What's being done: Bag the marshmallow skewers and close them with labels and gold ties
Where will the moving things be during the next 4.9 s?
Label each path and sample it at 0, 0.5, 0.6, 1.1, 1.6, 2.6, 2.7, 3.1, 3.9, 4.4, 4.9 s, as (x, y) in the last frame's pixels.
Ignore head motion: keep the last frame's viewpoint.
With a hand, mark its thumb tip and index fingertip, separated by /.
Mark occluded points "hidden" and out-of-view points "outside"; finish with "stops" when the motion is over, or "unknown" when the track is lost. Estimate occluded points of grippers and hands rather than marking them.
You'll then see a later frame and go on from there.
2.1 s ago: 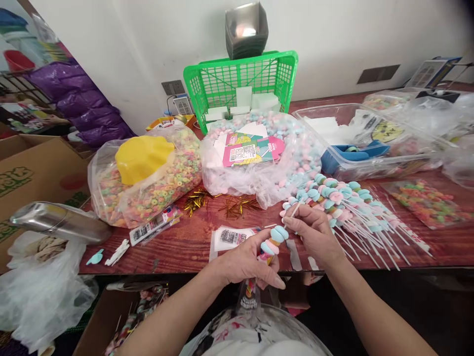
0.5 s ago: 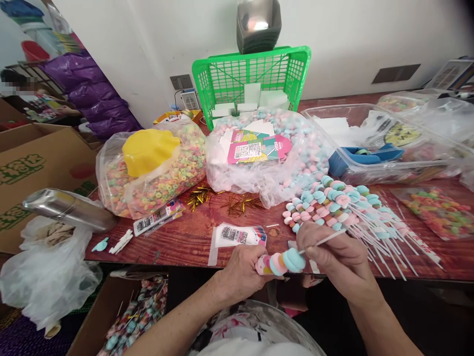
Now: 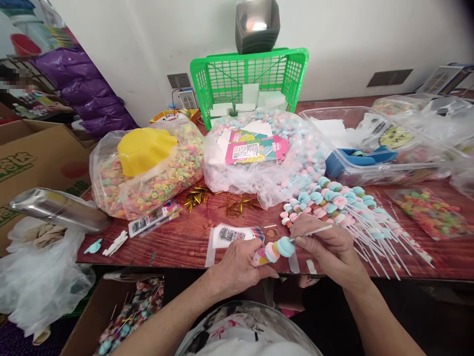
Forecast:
pastel marshmallow skewer: (273, 252) (269, 250) (272, 254) (279, 266) (277, 265) (282, 253) (284, 249) (276, 254) (282, 258) (291, 263) (286, 263)
clear printed candy sleeve: (258, 258) (256, 255) (257, 257) (265, 276) (264, 271) (261, 256) (258, 253) (259, 259) (266, 267) (273, 271) (272, 271)
left hand: (282, 277)/(269, 263) (288, 280)/(274, 256) (286, 285)/(275, 260) (294, 316)/(286, 283) (299, 311)/(291, 269) (272, 286)/(263, 273) (275, 277)/(265, 271) (279, 287)/(263, 273) (292, 306)/(275, 283) (303, 315)/(292, 287) (306, 316)/(300, 285)
right hand: (300, 241)/(297, 248) (298, 241)/(297, 248) (304, 245)/(301, 252) (300, 243)/(300, 250) (302, 247)/(302, 252) (322, 251)/(318, 248) (325, 245)/(321, 242) (313, 249)/(308, 245) (312, 245)/(305, 245) (323, 249)/(317, 248) (310, 248)/(306, 249)

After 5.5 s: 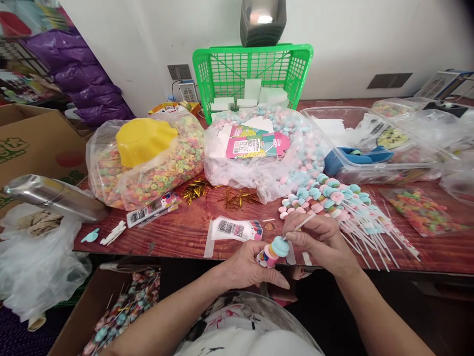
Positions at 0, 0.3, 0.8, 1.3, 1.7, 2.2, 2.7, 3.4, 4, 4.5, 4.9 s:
pastel marshmallow skewer: (273, 252) (266, 258) (255, 264) (267, 267) (255, 281) (239, 268) (253, 255) (239, 281) (233, 289) (229, 258) (226, 241)
clear printed candy sleeve: (264, 259) (258, 264) (246, 272) (254, 277) (254, 286) (233, 279) (248, 261) (236, 288) (226, 298) (262, 274) (226, 241)
left hand: (293, 292)/(279, 272) (285, 298)/(277, 277) (272, 297)/(260, 278) (279, 310)/(267, 288) (282, 317)/(267, 294) (272, 273)/(268, 266) (265, 235)/(263, 251) (246, 260)/(255, 273) (253, 271)/(247, 282) (261, 281)/(260, 284) (233, 232)/(230, 247)
right hand: (288, 234)/(287, 239) (285, 240)/(281, 243) (270, 237)/(271, 241) (285, 246)/(288, 255) (260, 270)/(262, 277) (249, 247)/(248, 259) (265, 229)/(259, 233) (251, 261)/(248, 264) (263, 269)/(248, 266) (272, 271)/(272, 283) (268, 202)/(263, 206)

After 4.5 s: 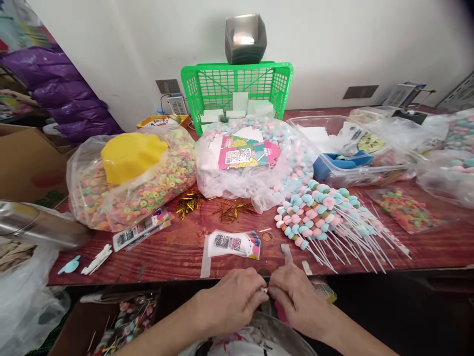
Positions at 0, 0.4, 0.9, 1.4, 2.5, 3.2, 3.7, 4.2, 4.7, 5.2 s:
pastel marshmallow skewer: (228, 277) (224, 258) (218, 246) (237, 251) (231, 304) (256, 256) (224, 304) (121, 344) hidden hidden
clear printed candy sleeve: (264, 291) (224, 258) (216, 254) (235, 254) (225, 305) (256, 256) (217, 319) (117, 349) hidden hidden
gold twist tie: hidden hidden hidden (236, 230) (250, 282) (245, 273) (241, 267) hidden hidden hidden
left hand: (264, 298)/(263, 302) (231, 248)/(229, 264) (224, 228)/(229, 240) (246, 233)/(251, 239) (257, 305)/(252, 308) (256, 261)/(270, 250) (233, 254)/(230, 260) (122, 355)/(128, 332) (238, 252)/(245, 249) (242, 245)/(242, 249)
right hand: (274, 286)/(275, 300) (264, 212)/(259, 217) (254, 194)/(256, 194) (250, 236)/(231, 232) (271, 305)/(252, 312) (267, 262)/(265, 268) (241, 264)/(246, 280) (232, 286)/(224, 288) (358, 208)/(354, 207) (351, 206)/(349, 214)

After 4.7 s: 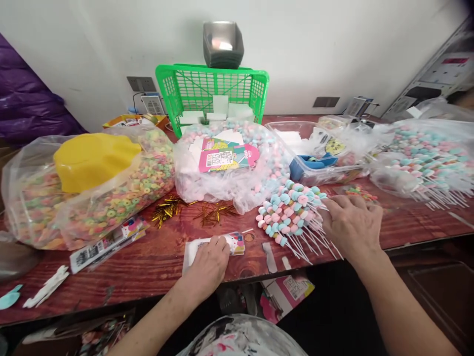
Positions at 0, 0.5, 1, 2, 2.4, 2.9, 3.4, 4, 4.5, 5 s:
pastel marshmallow skewer: hidden hidden (280, 239) (255, 238) (244, 246) (243, 253) (249, 255) (244, 263) (245, 266) (248, 274)
clear printed candy sleeve: (218, 246) (219, 242) (224, 241) (217, 249) (221, 248) (228, 244) (242, 249) (241, 260) (245, 266) (249, 270)
left hand: (220, 257)/(228, 253) (225, 250)/(225, 254) (226, 251)/(228, 254) (223, 248)/(226, 251) (227, 253)/(231, 258) (245, 267)/(238, 259) (239, 264)/(239, 254) (249, 277)/(241, 268) (263, 307)/(246, 282) (265, 316)/(258, 280)
right hand: (327, 205)/(323, 204) (322, 203)/(321, 210) (306, 240)/(299, 246) (287, 240)/(277, 243) (274, 242)/(266, 248) (273, 255)/(260, 253) (284, 252)/(271, 253) (272, 264)/(265, 268) (269, 258)/(263, 258) (278, 265)/(269, 269)

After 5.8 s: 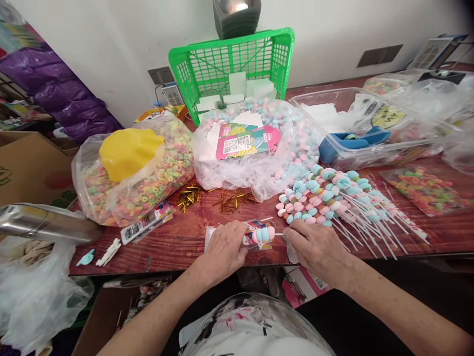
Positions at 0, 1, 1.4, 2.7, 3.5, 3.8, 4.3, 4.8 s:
pastel marshmallow skewer: (260, 235) (262, 247) (258, 256) (236, 238) (251, 262) (241, 268) (242, 256) (187, 260)
clear printed candy sleeve: (249, 237) (248, 250) (253, 257) (237, 236) (251, 267) (239, 275) (242, 256) (185, 266)
left hand: (242, 243)/(248, 236) (249, 270)/(263, 254) (268, 269)/(261, 258) (247, 223)/(251, 227) (251, 242)/(255, 259) (252, 240)/(249, 259) (248, 266)/(246, 277) (198, 239)/(197, 255)
right hand: (298, 235)/(291, 242) (304, 244)/(290, 242) (296, 257)/(282, 260) (262, 231)/(266, 216) (255, 237)/(257, 240) (271, 232)/(270, 233) (253, 250)/(254, 264) (220, 198)/(220, 203)

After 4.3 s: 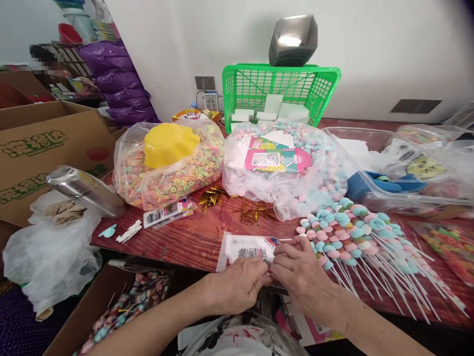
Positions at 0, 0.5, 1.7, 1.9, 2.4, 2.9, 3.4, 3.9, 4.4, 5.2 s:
pastel marshmallow skewer: (267, 268) (212, 258) (263, 263) (268, 267) (273, 266) (277, 269) (262, 318) (283, 276) (295, 215) hidden
clear printed candy sleeve: (267, 268) (209, 262) (260, 267) (265, 271) (271, 268) (276, 271) (258, 317) (283, 276) (296, 210) hidden
gold twist tie: hidden hidden (280, 251) (284, 256) (278, 252) (283, 257) (295, 311) (288, 267) (291, 246) hidden
left hand: (272, 280)/(267, 291) (225, 239)/(221, 255) (283, 250)/(279, 256) (286, 254)/(278, 268) (284, 263)/(280, 278) (293, 271)/(280, 288) (303, 343)/(290, 340) (293, 313)/(308, 296) (287, 246)/(287, 227) (125, 316)/(129, 311)
right hand: (280, 266)/(279, 281) (246, 205)/(244, 210) (284, 257)/(283, 257) (292, 270)/(292, 276) (292, 260)/(280, 254) (292, 271)/(289, 273) (320, 355)/(286, 347) (292, 299)/(283, 303) (298, 241)/(296, 252) (263, 302)/(254, 305)

